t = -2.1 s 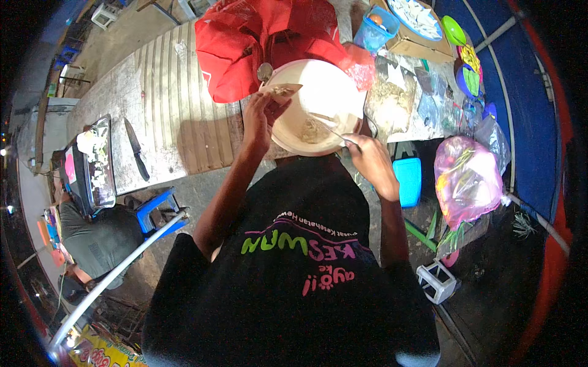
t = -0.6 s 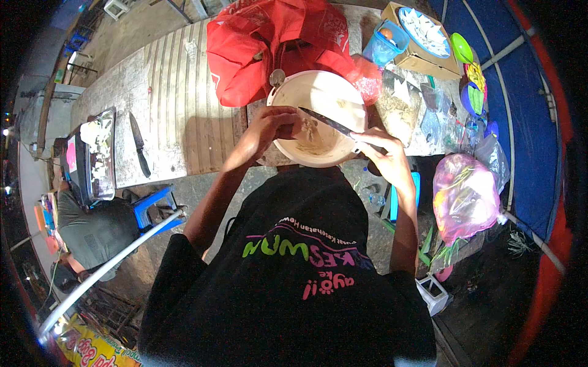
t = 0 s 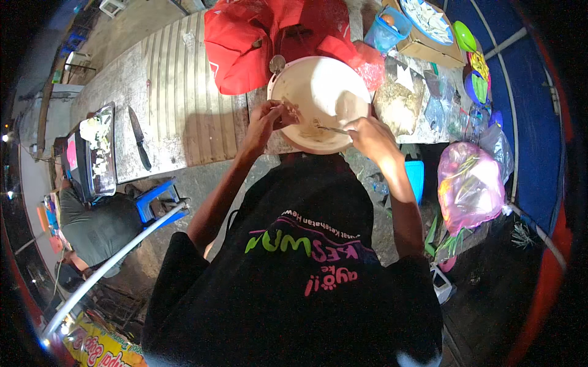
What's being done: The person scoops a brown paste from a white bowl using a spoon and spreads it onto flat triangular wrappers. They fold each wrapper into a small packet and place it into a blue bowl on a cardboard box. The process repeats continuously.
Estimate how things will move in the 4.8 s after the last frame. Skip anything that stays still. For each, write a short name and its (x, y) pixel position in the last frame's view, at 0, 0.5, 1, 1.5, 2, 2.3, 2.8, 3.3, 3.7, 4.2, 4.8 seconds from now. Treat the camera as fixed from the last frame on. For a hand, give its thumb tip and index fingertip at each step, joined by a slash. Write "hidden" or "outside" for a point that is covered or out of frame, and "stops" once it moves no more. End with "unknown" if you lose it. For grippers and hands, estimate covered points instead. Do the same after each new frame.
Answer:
metal spreading knife: (338, 130) (333, 136) (330, 136) (347, 116) (349, 119) (347, 118) (346, 121) (337, 114) (330, 119) (350, 128) (329, 112)
triangular dough wrapper: (288, 113) (290, 109) (286, 100) (304, 99) (308, 100) (308, 101) (304, 100) (304, 89) (308, 96) (306, 87) (312, 86)
left hand: (281, 105)/(288, 106) (282, 108)/(285, 104) (275, 101)/(280, 99) (285, 92)/(293, 92) (292, 92)/(300, 94) (294, 93)/(301, 95) (289, 90)/(296, 91) (291, 86)/(299, 85) (294, 90)/(306, 91) (295, 83)/(308, 82) (292, 81)/(303, 80)
right hand: (354, 133)/(350, 127) (349, 135)/(339, 132) (343, 135)/(335, 131) (373, 131)/(362, 127) (375, 133)/(363, 124) (373, 130)/(363, 123) (364, 142)/(359, 129) (350, 135)/(348, 123) (346, 145)/(342, 132) (367, 157)/(359, 150) (345, 127)/(341, 115)

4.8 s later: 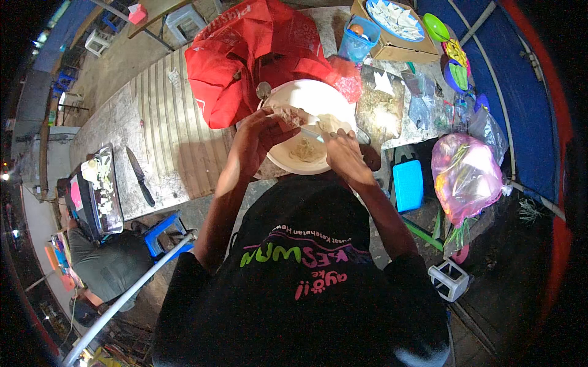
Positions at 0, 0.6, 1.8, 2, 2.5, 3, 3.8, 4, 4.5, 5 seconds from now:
metal spreading knife: (315, 135) (329, 141) (329, 141) (329, 141) (329, 141) (329, 141) (329, 141) (329, 141) (329, 141) (308, 134)
triangular dough wrapper: (292, 116) (309, 150) (346, 132) (364, 128) (393, 122) (414, 16) (406, 32) hidden hidden hidden
triangular dough wrapper: hidden hidden hidden hidden hidden (391, 122) (391, 122) (391, 122) (382, 109) (271, 138)
left hand: (273, 113)/(283, 111) (298, 141)/(305, 135) (339, 138)/(336, 138) (339, 120)/(350, 132) (377, 124)/(377, 122) (281, 139)/(277, 140) (289, 145)/(288, 156) (292, 144)/(293, 154) (302, 131)/(304, 128) (261, 133)/(269, 128)
right hand: (332, 146)/(327, 135) (322, 168)/(311, 127) (344, 141)/(345, 126) (366, 132)/(365, 123) (403, 123)/(401, 121) (415, 19)/(415, 21) (408, 37)/(409, 36) (391, 108)/(400, 111) (380, 112)/(382, 113) (319, 146)/(319, 138)

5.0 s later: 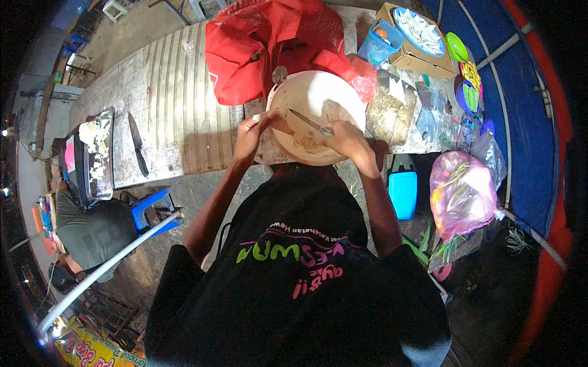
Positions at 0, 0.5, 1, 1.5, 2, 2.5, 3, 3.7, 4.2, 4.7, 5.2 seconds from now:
metal spreading knife: (316, 126) (351, 126) (333, 131) (336, 150) (336, 146) (332, 150) (349, 145) (331, 135) (344, 140) (333, 147) (350, 142)
triangular dough wrapper: (280, 123) (285, 118) (286, 115) (285, 115) (290, 117) (285, 115) (284, 109) (302, 104) (289, 109) (285, 116) (291, 122)
left hand: (270, 116)/(279, 113) (274, 112)/(287, 112) (282, 109)/(285, 106) (283, 110)/(287, 109) (283, 112)/(286, 110) (282, 110)/(287, 109) (276, 101)/(290, 105) (285, 101)/(308, 99) (270, 98)/(290, 99) (268, 111)/(285, 109) (276, 109)/(286, 109)
right hand: (325, 140)/(326, 132) (360, 129)/(361, 125) (355, 131)/(348, 126) (352, 150)/(348, 150) (354, 147)/(353, 145) (343, 148)/(345, 149) (366, 156)/(358, 152) (345, 153)/(345, 143) (358, 149)/(355, 138) (343, 150)/(341, 147) (376, 151)/(367, 146)

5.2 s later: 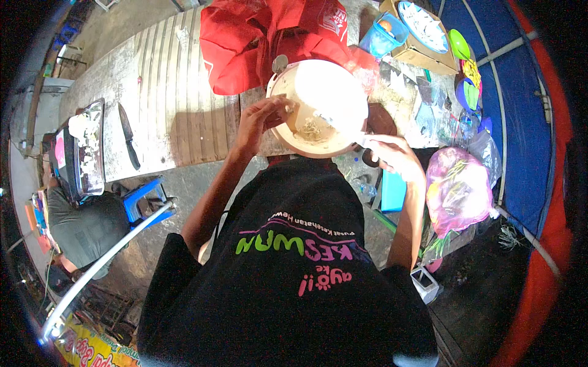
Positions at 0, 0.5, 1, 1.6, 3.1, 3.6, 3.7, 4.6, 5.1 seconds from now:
metal spreading knife: (351, 136) (346, 130) (369, 125) (330, 140) (348, 131) (364, 136) (361, 131) (353, 115) (349, 124)
triangular dough wrapper: (290, 114) (304, 124) (300, 127) (290, 118) (298, 103) (304, 94) (306, 94) (308, 92) (312, 106)
left hand: (274, 99)/(285, 100) (295, 112)/(304, 113) (288, 109)/(300, 106) (277, 111)/(284, 106) (283, 100)/(291, 98) (283, 92)/(292, 88) (291, 90)/(301, 86) (305, 92)/(314, 90) (309, 102)/(315, 99)
right hand: (377, 146)/(367, 140) (373, 145)/(364, 136) (392, 142)/(387, 130) (342, 137)/(340, 136) (371, 146)/(364, 134) (385, 157)/(385, 145) (382, 154)/(383, 143) (375, 143)/(375, 130) (374, 151)/(372, 139)

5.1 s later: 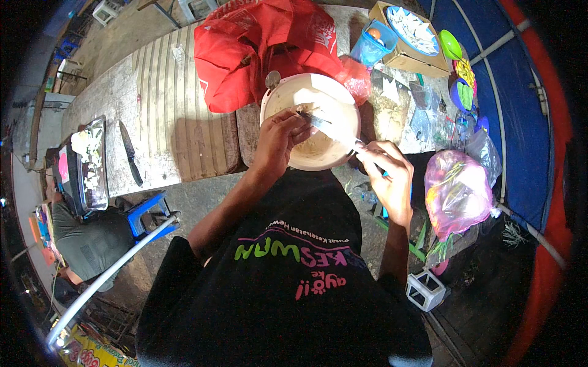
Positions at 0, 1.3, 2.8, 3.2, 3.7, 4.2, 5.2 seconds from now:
metal spreading knife: (340, 136) (340, 131) (327, 147) (334, 138) stops
triangular dough wrapper: (303, 120) (301, 121) (310, 123) (323, 145) (323, 141) (313, 134) (376, 124)
left hand: (300, 117)/(306, 114) (291, 125)/(295, 111) (288, 115)/(294, 89) (308, 131)/(313, 90) (314, 141)/(315, 86) (308, 156)/(320, 101) (374, 116)/(377, 112)
right hand: (367, 161)/(363, 149) (358, 161)/(358, 146) (328, 149)/(329, 140) (330, 164)/(326, 122) (325, 158)/(321, 132) (324, 153)/(327, 145) (376, 149)/(377, 133)

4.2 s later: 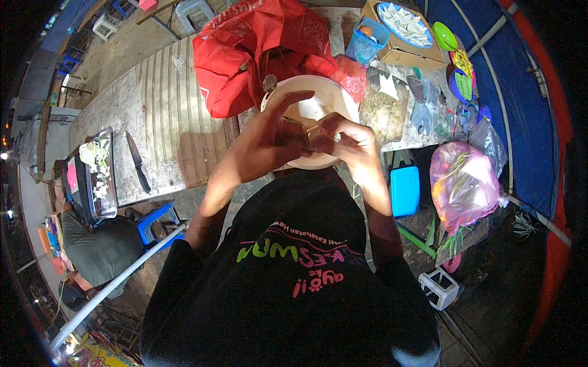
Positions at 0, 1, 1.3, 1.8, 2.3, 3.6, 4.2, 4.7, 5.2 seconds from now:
metal spreading knife: (333, 136) (333, 136) (333, 136) (333, 136) (333, 136) (333, 136) (333, 136) (333, 136) (309, 127)
triangular dough wrapper: (308, 130) (373, 118) (405, 44) (389, 6) (385, 2) hidden hidden hidden hidden
triangular dough wrapper: (388, 86) (388, 86) (388, 86) (388, 86) (388, 86) (388, 86) (383, 88) (395, 87) (274, 97)
left hand: (304, 151)/(312, 98) (369, 110)/(371, 106) (396, 38)/(398, 35) (385, 6)/(386, 3) outside (367, 20)/(367, 16) (315, 98)/(317, 97) (314, 98)/(314, 92) (274, 102)/(280, 105)
right hand: (321, 148)/(323, 140) (375, 144)/(376, 127) (401, 152)/(401, 146) (416, 148)/(411, 145) (416, 145)/(409, 144) (386, 89)/(392, 90) (381, 89)/(389, 90) (395, 90)/(392, 88) (318, 129)/(320, 118)

